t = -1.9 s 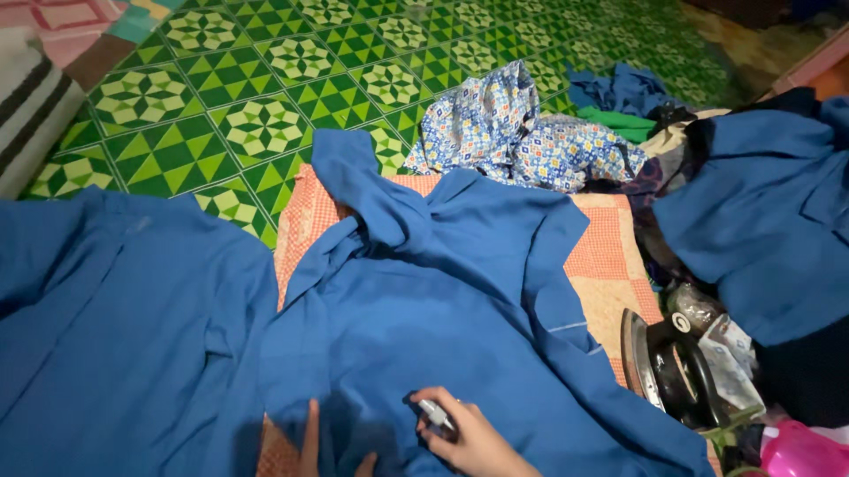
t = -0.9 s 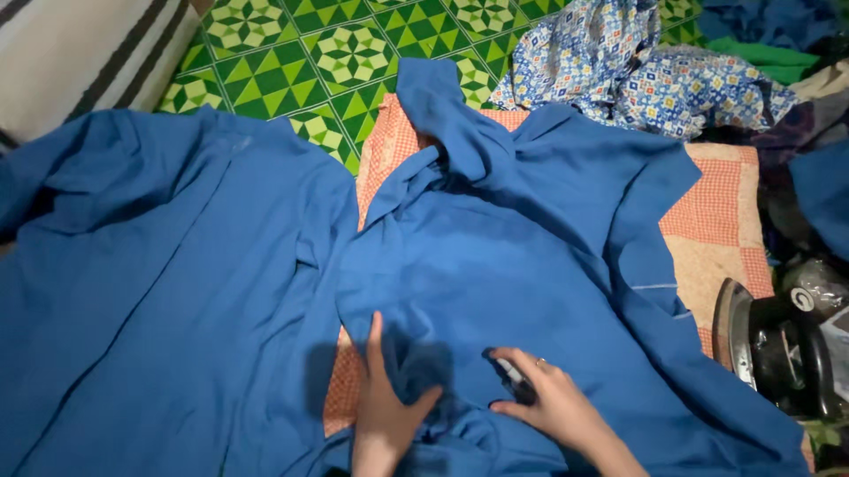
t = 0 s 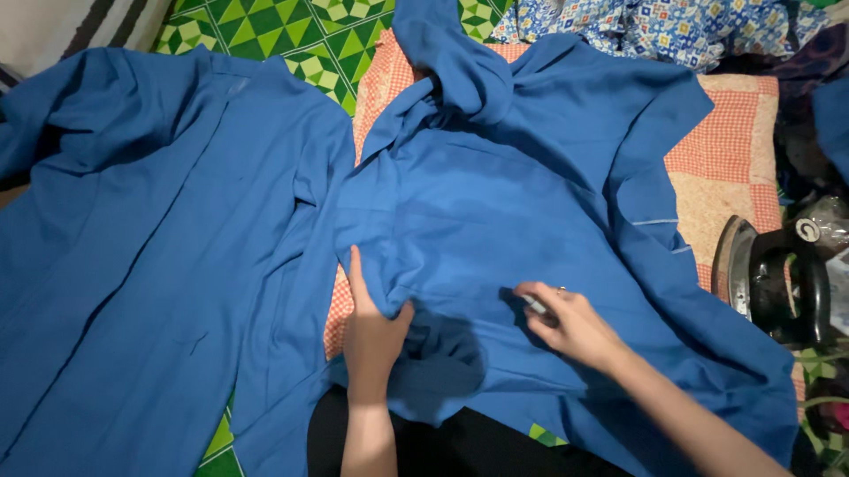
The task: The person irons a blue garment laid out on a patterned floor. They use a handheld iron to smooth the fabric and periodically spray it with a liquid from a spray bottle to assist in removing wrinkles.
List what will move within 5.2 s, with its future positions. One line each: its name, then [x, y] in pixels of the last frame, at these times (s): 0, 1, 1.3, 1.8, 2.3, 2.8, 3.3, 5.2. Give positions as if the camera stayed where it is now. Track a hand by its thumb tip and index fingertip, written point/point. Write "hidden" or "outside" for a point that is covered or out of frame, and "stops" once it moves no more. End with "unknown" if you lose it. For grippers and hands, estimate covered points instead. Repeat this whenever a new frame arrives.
small spray bottle: [539, 309] [506, 300] [474, 297] [450, 294] [429, 293] [420, 291] [538, 302] hidden
left hand: [405, 304]/[347, 249] [393, 285]/[396, 267] [413, 299]/[391, 272] [418, 334]/[386, 252] [418, 331]/[382, 246] [417, 329]/[379, 242] [416, 331]/[374, 245] unknown
right hand: [527, 319]/[517, 290] [495, 310]/[485, 283] [468, 309]/[451, 281] [452, 306]/[427, 282] [432, 307]/[408, 283] [427, 305]/[403, 278] [537, 316]/[519, 287] [771, 256]/[815, 243]

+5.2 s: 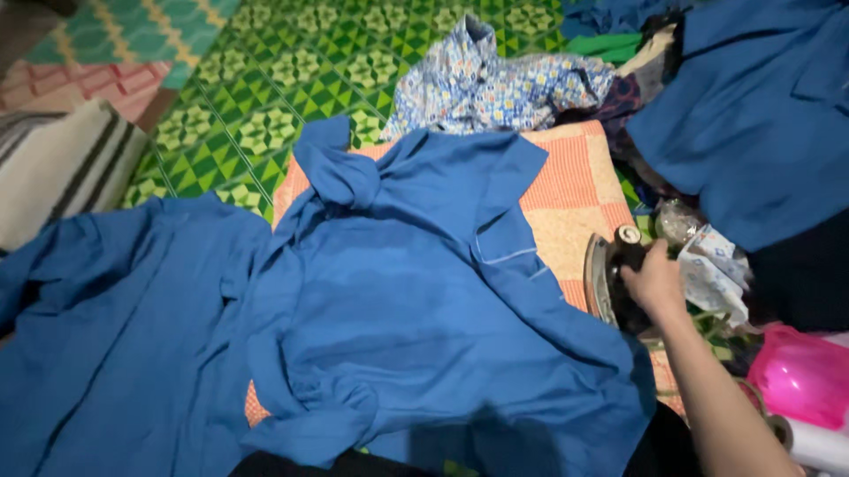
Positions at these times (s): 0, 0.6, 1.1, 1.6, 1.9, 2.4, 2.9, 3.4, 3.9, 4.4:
black electric iron with green cord: [620, 281] [673, 218] [477, 315] [481, 329] [478, 331] [518, 328] [481, 347] [471, 340] [476, 344] [470, 357]
right hand: [623, 267]/[653, 248] [667, 202]/[708, 184] [477, 316]/[486, 290] [471, 331]/[483, 308] [473, 333]/[482, 308] [514, 326]/[522, 300] [488, 351]/[487, 322] [473, 346]/[476, 318] [477, 348]/[482, 321] [475, 363]/[476, 333]

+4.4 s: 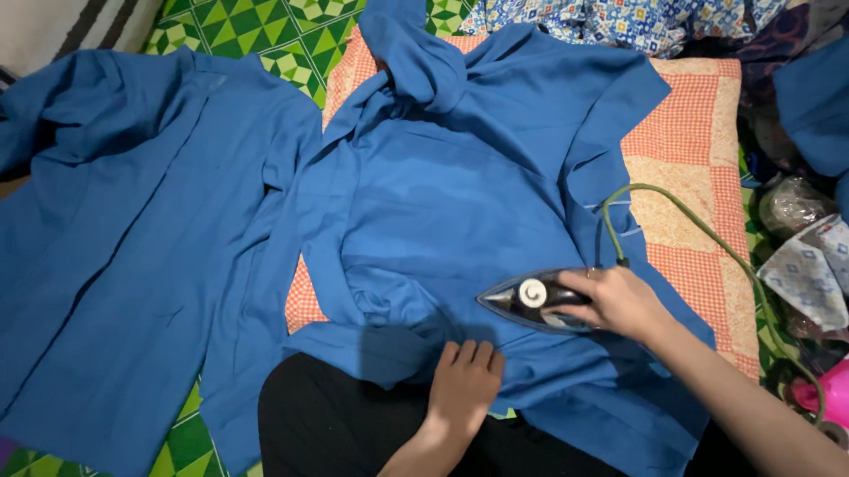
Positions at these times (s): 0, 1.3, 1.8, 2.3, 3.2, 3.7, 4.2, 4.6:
black electric iron with green cord: [549, 301] [532, 289] [515, 287] [510, 288] [502, 290] [488, 294] [461, 284] [489, 293]
left hand: [489, 372]/[490, 360] [516, 392]/[517, 386] [461, 340]/[456, 342] [362, 265]/[310, 213] [372, 256]/[323, 203] [364, 256]/[325, 207] [363, 256]/[315, 210] [354, 248]/[339, 207]
right hand: [551, 307]/[557, 275] [527, 299]/[536, 272] [507, 294]/[520, 267] [499, 295]/[513, 267] [499, 301]/[506, 272] [483, 305]/[490, 277] [446, 293]/[461, 267] [476, 295]/[489, 271]

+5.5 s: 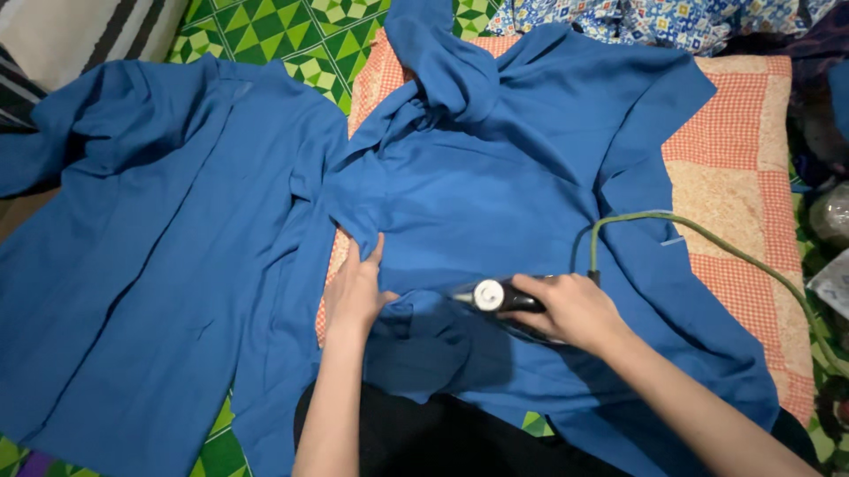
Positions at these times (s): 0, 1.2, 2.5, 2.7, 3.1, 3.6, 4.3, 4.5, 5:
black electric iron with green cord: [515, 303] [523, 310] [466, 301] [465, 297] [460, 299] [435, 290] [403, 283] [399, 282] [396, 281]
left hand: [395, 301]/[380, 235] [430, 313]/[411, 322] [353, 263]/[339, 247] [371, 268]/[337, 251] [365, 282]/[329, 262] [350, 277]/[316, 261] [332, 285]/[313, 260] [333, 285]/[311, 258] [333, 276]/[311, 253]
right hand: [504, 317]/[518, 288] [511, 316]/[523, 286] [453, 311]/[467, 280] [452, 309]/[467, 280] [449, 313]/[463, 283] [426, 303]/[440, 275] [392, 298]/[407, 270] [388, 299]/[407, 273] [381, 297]/[400, 271]

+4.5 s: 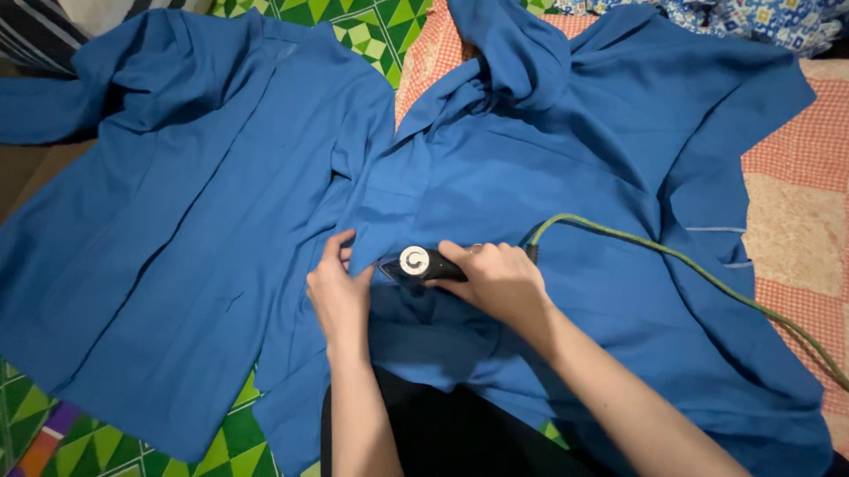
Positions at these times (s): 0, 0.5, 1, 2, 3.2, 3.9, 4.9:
black electric iron with green cord: [443, 268] [440, 266] [445, 267] [551, 301] [497, 290] [623, 312] [500, 278]
blue garment with white-trimmed sleeve: [562, 224] [560, 221] [558, 224] [559, 226] [571, 240] [575, 240] [568, 224]
left hand: [370, 262]/[349, 233] [370, 254]/[348, 227] [370, 252]/[345, 223] [367, 251]/[341, 221] [502, 385]/[505, 372] [487, 335]/[481, 317] [400, 204]/[404, 194]
right hand: [429, 285]/[452, 259] [422, 282]/[444, 256] [429, 281]/[452, 254] [537, 307]/[554, 277] [480, 297]/[489, 261] [615, 319]/[625, 287] [486, 284]/[505, 258]

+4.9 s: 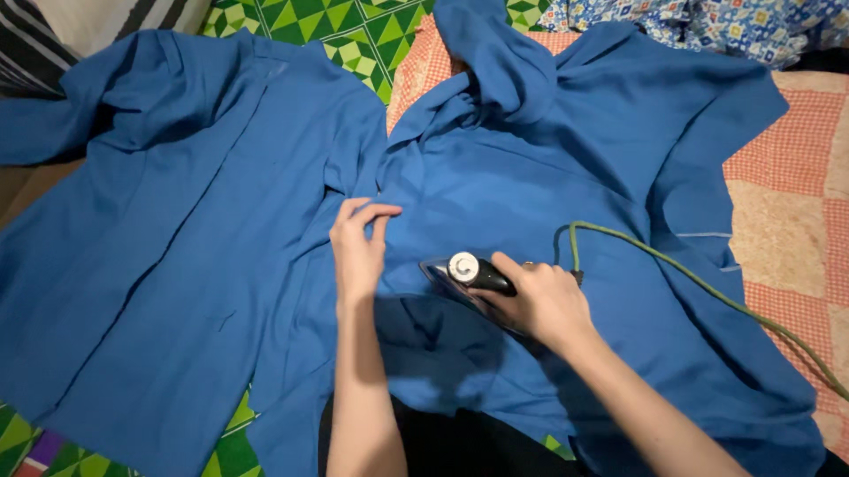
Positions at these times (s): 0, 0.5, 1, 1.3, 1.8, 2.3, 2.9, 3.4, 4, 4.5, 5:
black electric iron with green cord: [490, 289] [447, 275] [484, 285] [534, 303] [603, 326] [494, 293] [468, 276] [564, 313] [458, 286] [454, 272] [524, 297]
left hand: [389, 217]/[393, 207] [381, 217]/[382, 203] [378, 214]/[374, 197] [377, 216]/[358, 190] stops
right hand: [476, 295]/[494, 269] [432, 285]/[456, 259] [471, 294]/[486, 266] [529, 313]/[538, 280] [607, 337]/[615, 300] [484, 304]/[501, 274] [460, 286]/[476, 259] [559, 323]/[572, 287] [445, 302]/[469, 277] [441, 281]/[467, 261] [515, 301]/[542, 279]

